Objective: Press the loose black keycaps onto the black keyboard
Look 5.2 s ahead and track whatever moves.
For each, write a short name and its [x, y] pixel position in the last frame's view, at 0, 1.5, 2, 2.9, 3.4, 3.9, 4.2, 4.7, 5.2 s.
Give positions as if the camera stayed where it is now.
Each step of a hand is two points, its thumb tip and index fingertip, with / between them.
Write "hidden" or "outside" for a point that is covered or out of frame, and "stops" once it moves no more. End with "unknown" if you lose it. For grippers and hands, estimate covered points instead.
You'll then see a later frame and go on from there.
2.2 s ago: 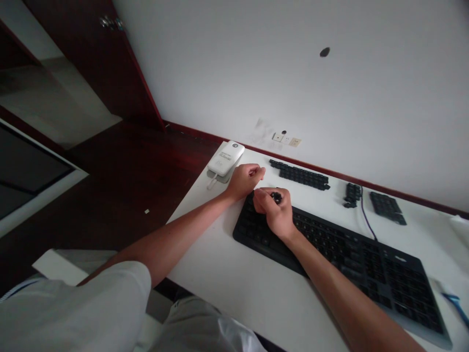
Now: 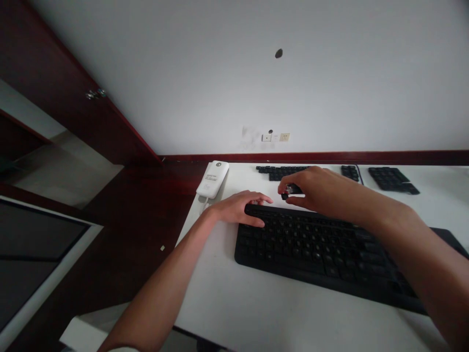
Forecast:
small black-handled metal tool: [292, 189] [266, 219] [265, 220] [269, 217] [275, 184] [280, 196] [272, 203] [266, 210] [265, 212]
left hand: [264, 224]/[273, 205] [254, 198]/[262, 194] [253, 199]/[263, 195] [253, 198]/[262, 195] [255, 200]/[260, 200] [255, 199]/[258, 204] [259, 202]/[259, 206] stops
right hand: [288, 198]/[279, 194] [269, 227]/[263, 225] [268, 227]/[261, 225] [266, 227]/[261, 221] [255, 182]/[263, 198] [255, 193]/[277, 214] [251, 201]/[270, 223] [244, 210]/[265, 227] [244, 211]/[263, 228]

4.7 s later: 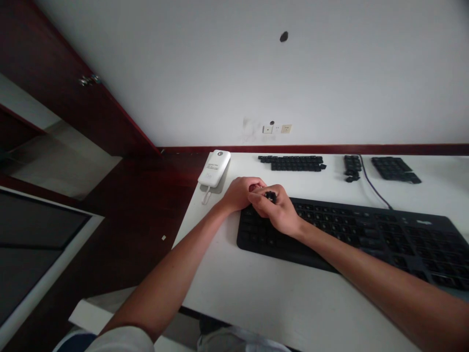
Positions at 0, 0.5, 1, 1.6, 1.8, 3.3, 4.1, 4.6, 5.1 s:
small black-handled metal tool: [270, 196] [269, 198] [271, 194] [278, 183] [265, 194] [265, 207] [268, 198] [259, 197] [258, 197]
right hand: [248, 196]/[269, 213] [248, 197]/[267, 214] [252, 193]/[270, 209] [253, 186]/[275, 202] [254, 204]/[267, 209] [270, 214]/[266, 206] [270, 212]/[265, 211] [266, 207]/[262, 196] [266, 206]/[260, 192]

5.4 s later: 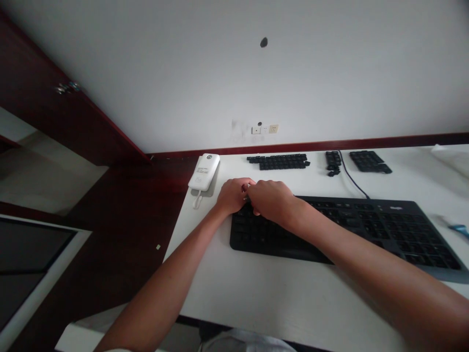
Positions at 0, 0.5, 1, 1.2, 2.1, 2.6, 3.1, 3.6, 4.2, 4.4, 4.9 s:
small black-handled metal tool: [248, 197] [250, 199] [251, 199] [254, 190] [270, 164] [270, 167] [270, 168] [273, 172] [275, 165] [268, 169] [278, 183]
black keycap: hidden hidden hidden hidden [262, 167] [264, 176] [264, 179] [264, 177] [264, 177] [264, 177] [267, 192]
right hand: [255, 204]/[250, 192] [255, 204]/[252, 195] [256, 204]/[252, 195] [259, 198]/[257, 194] [270, 166]/[264, 163] [267, 169]/[266, 171] [267, 173]/[267, 173] [271, 178]/[270, 178] [274, 172]/[272, 171] [267, 177]/[263, 171] [269, 192]/[263, 189]

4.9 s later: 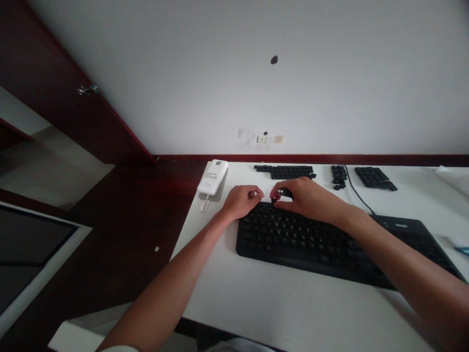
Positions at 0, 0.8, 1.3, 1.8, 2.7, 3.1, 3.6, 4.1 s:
small black-handled metal tool: [285, 193] [274, 216] [278, 212] [274, 217] [300, 189] [285, 191] [274, 200] [272, 203]
right hand: [276, 201]/[270, 198] [274, 224]/[268, 218] [275, 223]/[270, 217] [273, 223]/[268, 218] [273, 190]/[297, 207] [263, 191]/[285, 209] [251, 202]/[273, 217] [249, 207]/[270, 219]

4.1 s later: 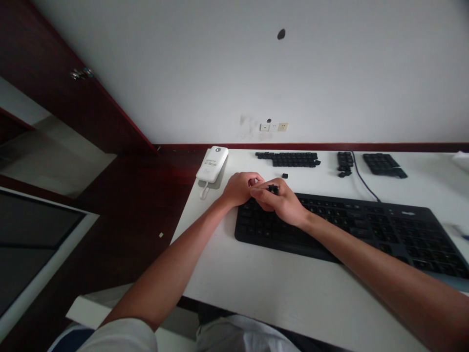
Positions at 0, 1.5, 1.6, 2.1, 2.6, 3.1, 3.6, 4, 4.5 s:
small black-handled metal tool: [272, 189] [274, 192] [274, 193] [271, 194] [280, 187] [304, 161] [292, 171] [292, 173] [292, 175]
left hand: [260, 188]/[262, 188] [263, 185]/[262, 189] [263, 185]/[262, 188] [262, 185]/[262, 188] [263, 184]/[262, 187] [270, 188]/[267, 188] [277, 205]/[274, 192] [275, 209]/[274, 192] [275, 201]/[274, 189]
right hand: [248, 192]/[270, 205] [253, 192]/[272, 207] [253, 193]/[272, 208] [251, 195]/[271, 208] [257, 187]/[279, 201] [294, 166]/[294, 167] [287, 176]/[284, 172] [291, 179]/[286, 177] [292, 180]/[285, 178]

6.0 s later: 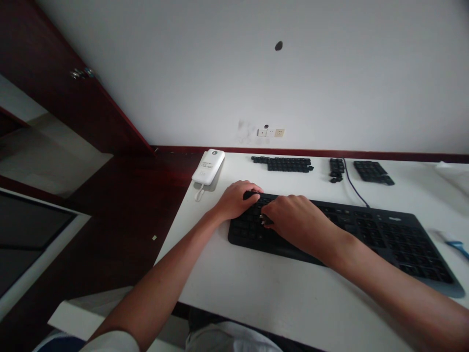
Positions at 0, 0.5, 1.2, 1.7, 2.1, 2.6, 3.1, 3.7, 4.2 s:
small black-handled metal tool: [267, 220] [269, 214] [276, 200] [271, 212] [268, 214] [272, 210] [269, 212] [269, 213] hidden
left hand: [260, 196]/[263, 195] [261, 195]/[262, 195] [265, 216]/[268, 197] [264, 205]/[269, 196] [260, 190]/[268, 196] [259, 189]/[267, 196] [259, 189]/[267, 196] [260, 190]/[266, 196] [257, 188]/[263, 191]
right hand: [268, 218]/[271, 220] [269, 217]/[268, 211] [271, 211]/[272, 212] [271, 218]/[268, 214] [269, 219]/[268, 216] [273, 218]/[271, 216] [272, 219]/[272, 220] [270, 221]/[269, 216] [272, 169]/[291, 191]

